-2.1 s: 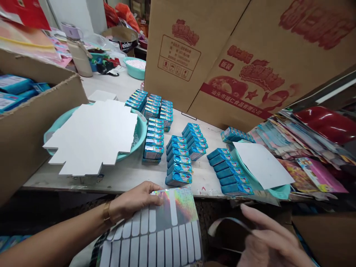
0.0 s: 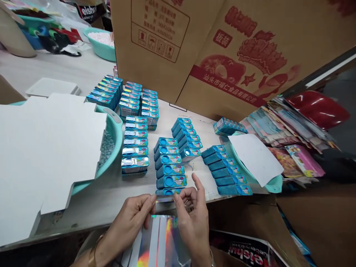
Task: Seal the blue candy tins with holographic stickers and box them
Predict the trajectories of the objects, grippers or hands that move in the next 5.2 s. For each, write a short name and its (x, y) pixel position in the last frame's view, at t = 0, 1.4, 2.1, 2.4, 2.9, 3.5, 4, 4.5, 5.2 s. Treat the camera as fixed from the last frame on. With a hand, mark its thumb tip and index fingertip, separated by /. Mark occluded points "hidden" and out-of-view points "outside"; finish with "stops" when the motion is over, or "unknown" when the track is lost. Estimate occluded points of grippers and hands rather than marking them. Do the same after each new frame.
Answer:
partly used sticker sheet with white strips: (156, 243) (159, 245) (156, 221) (154, 224) outside outside outside outside outside
holographic sticker strip: (188, 165) (174, 186) (167, 181) (170, 181) (173, 181) stops
left hand: (157, 195)/(154, 216) (168, 199)/(167, 190) (160, 179)/(154, 194) (162, 179)/(156, 194) (159, 211)/(157, 213) outside outside (154, 235)/(160, 223) (159, 247)/(161, 225)
right hand: (178, 194)/(193, 175) (192, 197)/(189, 193) (179, 178)/(180, 186) (177, 176)/(179, 178) (175, 251)/(172, 231) outside outside (198, 266)/outside (177, 253)/(166, 241)

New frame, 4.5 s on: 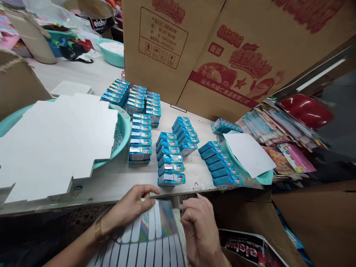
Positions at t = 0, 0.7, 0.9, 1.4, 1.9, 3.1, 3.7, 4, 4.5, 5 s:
partly used sticker sheet with white strips: (145, 237) (144, 231) (145, 233) (142, 243) (142, 242) (154, 187) (158, 183) (155, 191) (141, 230) (141, 246)
left hand: (156, 204)/(161, 197) (160, 206)/(162, 194) (161, 208)/(161, 196) (159, 228)/(163, 225) (161, 218)/(163, 228) (159, 156)/(154, 169) (160, 156)/(159, 166) (159, 159)/(158, 168) (158, 169)/(163, 172) (162, 176)/(167, 176)
right hand: (189, 216)/(184, 223) (174, 215)/(166, 203) (174, 216)/(167, 211) (170, 225)/(165, 222) (178, 224)/(167, 217) (175, 156)/(175, 162) (175, 152)/(175, 157) (180, 152)/(177, 149) (158, 199)/(151, 193) (166, 213)/(156, 208)

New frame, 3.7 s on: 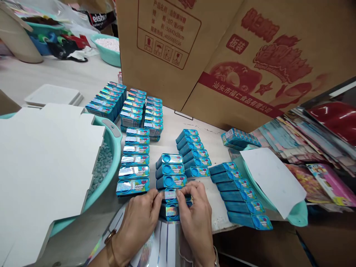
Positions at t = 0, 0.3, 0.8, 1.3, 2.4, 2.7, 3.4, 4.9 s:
partly used sticker sheet with white strips: (156, 246) (152, 253) outside outside outside outside (153, 230) hidden
holographic sticker strip: (170, 195) (173, 195) (175, 209) (175, 209) hidden hidden hidden hidden
holographic sticker strip: hidden hidden hidden hidden (166, 260) (170, 203) (168, 182) hidden
left hand: (161, 193)/(158, 208) (159, 194)/(158, 206) (155, 244)/(164, 232) outside/(170, 244) outside/(169, 244) (161, 205)/(161, 222) (158, 177)/(154, 187) outside
right hand: (181, 190)/(181, 197) (189, 189)/(185, 184) outside outside (192, 247)/(191, 259) (182, 203)/(183, 214) (179, 177)/(178, 184) outside

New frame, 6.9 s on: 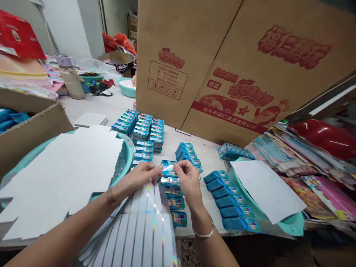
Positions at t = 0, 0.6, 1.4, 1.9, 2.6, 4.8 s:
partly used sticker sheet with white strips: (139, 230) (145, 227) (151, 225) outside outside hidden
holographic sticker strip: (167, 169) (165, 163) (168, 161) hidden hidden hidden
left hand: (164, 167)/(161, 180) (160, 161)/(157, 164) (164, 165)/(160, 164) (174, 205)/(175, 204) outside unknown
right hand: (176, 162)/(177, 168) (174, 161)/(172, 164) (177, 164)/(173, 157) (180, 218)/(177, 190) outside unknown

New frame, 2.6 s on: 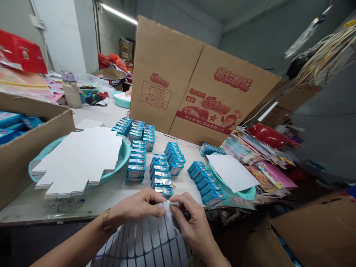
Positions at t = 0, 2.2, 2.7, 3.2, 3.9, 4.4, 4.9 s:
partly used sticker sheet with white strips: (142, 241) hidden outside hidden hidden hidden hidden
holographic sticker strip: hidden hidden hidden (157, 182) (158, 161) stops

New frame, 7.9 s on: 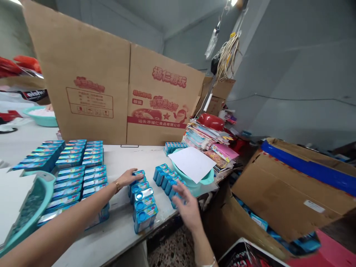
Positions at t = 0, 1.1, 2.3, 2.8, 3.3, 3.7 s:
full holographic sticker sheet with white back: (192, 162) (231, 199) outside (127, 262) outside outside
row of blue candy tins: (142, 199) (129, 205) stops
left hand: (146, 173)/(140, 170) (147, 233)/(139, 200) outside unknown
right hand: (174, 195)/(177, 180) (273, 176)/(266, 178) (191, 211)/(188, 222) (191, 208)/(185, 213) (190, 207)/(188, 219) (182, 208)/(183, 217)

